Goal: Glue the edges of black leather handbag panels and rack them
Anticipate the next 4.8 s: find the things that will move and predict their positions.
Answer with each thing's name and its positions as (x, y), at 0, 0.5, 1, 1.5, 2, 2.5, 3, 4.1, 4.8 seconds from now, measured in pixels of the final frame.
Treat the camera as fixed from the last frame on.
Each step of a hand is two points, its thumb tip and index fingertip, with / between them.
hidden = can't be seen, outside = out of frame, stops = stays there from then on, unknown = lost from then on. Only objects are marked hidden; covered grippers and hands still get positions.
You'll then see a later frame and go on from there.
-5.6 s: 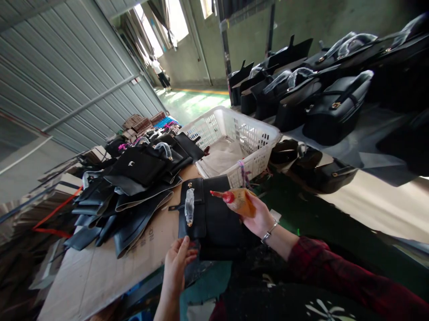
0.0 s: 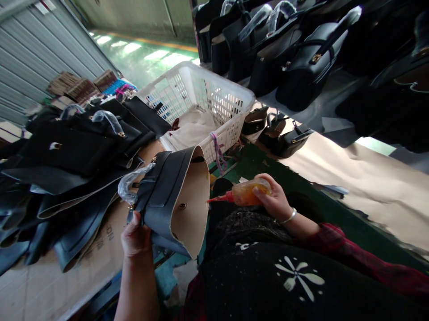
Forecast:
glue squeeze bottle with red nozzle: (247, 193) (247, 214) (248, 199) (250, 214) (249, 215) (254, 187) (231, 177) (235, 177) (236, 194)
black leather handbag shell: (173, 201) (173, 200) (174, 199) (174, 199) (175, 199) (151, 175) (162, 182) (165, 182) (166, 182)
left hand: (138, 208)/(148, 191) (141, 208)/(147, 193) (143, 207)/(149, 194) (145, 207)/(153, 198) (146, 209)/(152, 205) (159, 197)/(148, 187) (160, 206)/(149, 193) (162, 205)/(151, 192) (163, 205)/(155, 193)
right hand: (252, 188)/(256, 183) (252, 208)/(252, 199) (253, 195)/(256, 188) (255, 210)/(255, 199) (257, 201)/(252, 198) (261, 175)/(249, 177) (235, 170)/(238, 167) (238, 171)/(240, 170) (239, 183)/(231, 185)

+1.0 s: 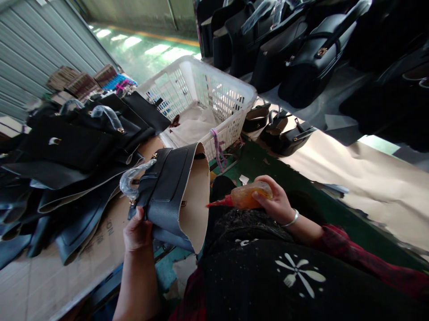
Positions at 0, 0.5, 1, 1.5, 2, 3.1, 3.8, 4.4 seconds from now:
glue squeeze bottle with red nozzle: (247, 196) (249, 212) (248, 212) (253, 185) (230, 174) (235, 175) (235, 192) (213, 191)
black leather handbag shell: (173, 196) (173, 196) (174, 195) (150, 172) (161, 179) (165, 179) (165, 178) (169, 183)
left hand: (141, 203)/(148, 191) (144, 203)/(152, 195) (145, 205)/(151, 201) (158, 193)/(147, 183) (158, 203)/(148, 190) (161, 201)/(150, 189) (162, 201)/(154, 189) (120, 207)/(126, 210)
right hand: (252, 192)/(255, 185) (253, 208)/(254, 197) (256, 198)/(251, 196) (260, 173)/(248, 174) (235, 168)/(238, 164) (238, 169)/(240, 167) (238, 180)/(230, 182) (218, 179)/(209, 181)

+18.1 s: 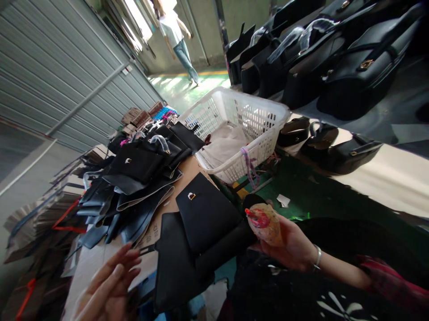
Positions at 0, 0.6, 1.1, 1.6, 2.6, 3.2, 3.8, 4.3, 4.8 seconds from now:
glue squeeze bottle with red nozzle: (265, 224) (267, 227) (296, 202) (304, 202) (279, 176) (277, 182) (274, 180) (275, 196) (274, 186)
black leather handbag shell: (204, 227) (204, 219) (195, 196) (187, 177) (210, 191) stops
left hand: (129, 259)/(131, 245) (180, 205)/(180, 197) unknown
right hand: (266, 207)/(251, 213) (273, 209)/(253, 216) (304, 190)/(292, 190) (315, 190)/(298, 190) (283, 173)/(288, 169) (279, 177)/(285, 174) (278, 174)/(283, 173) (280, 188)/(282, 187) (279, 180)/(282, 180)

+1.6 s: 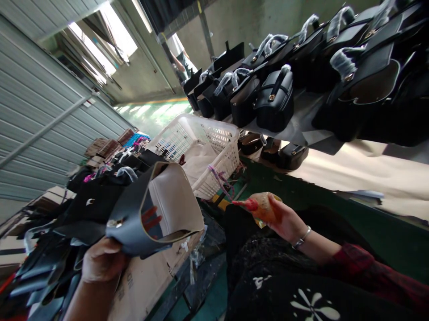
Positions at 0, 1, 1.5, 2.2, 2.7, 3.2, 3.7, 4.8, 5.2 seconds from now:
glue squeeze bottle with red nozzle: (262, 207) (241, 188) (241, 193) (239, 191) (243, 207) (241, 197) (243, 197) (242, 207) (248, 210)
black leather handbag shell: (156, 210) (182, 218) stops
left hand: (116, 243)/(131, 213) (158, 234)/(167, 228) (159, 231)/(168, 221) (158, 232)/(162, 243) (160, 232)/(175, 215) (160, 232)/(169, 229) (159, 233)/(164, 237) (160, 234)/(174, 218) (161, 235)/(170, 230)
right hand: (266, 195)/(256, 197) (242, 185)/(246, 180) (241, 189)/(245, 185) (240, 186)/(245, 183) (244, 198)/(247, 196) (242, 191)/(246, 190) (246, 189)/(249, 190) (244, 197)/(246, 198) (248, 207)/(251, 203)

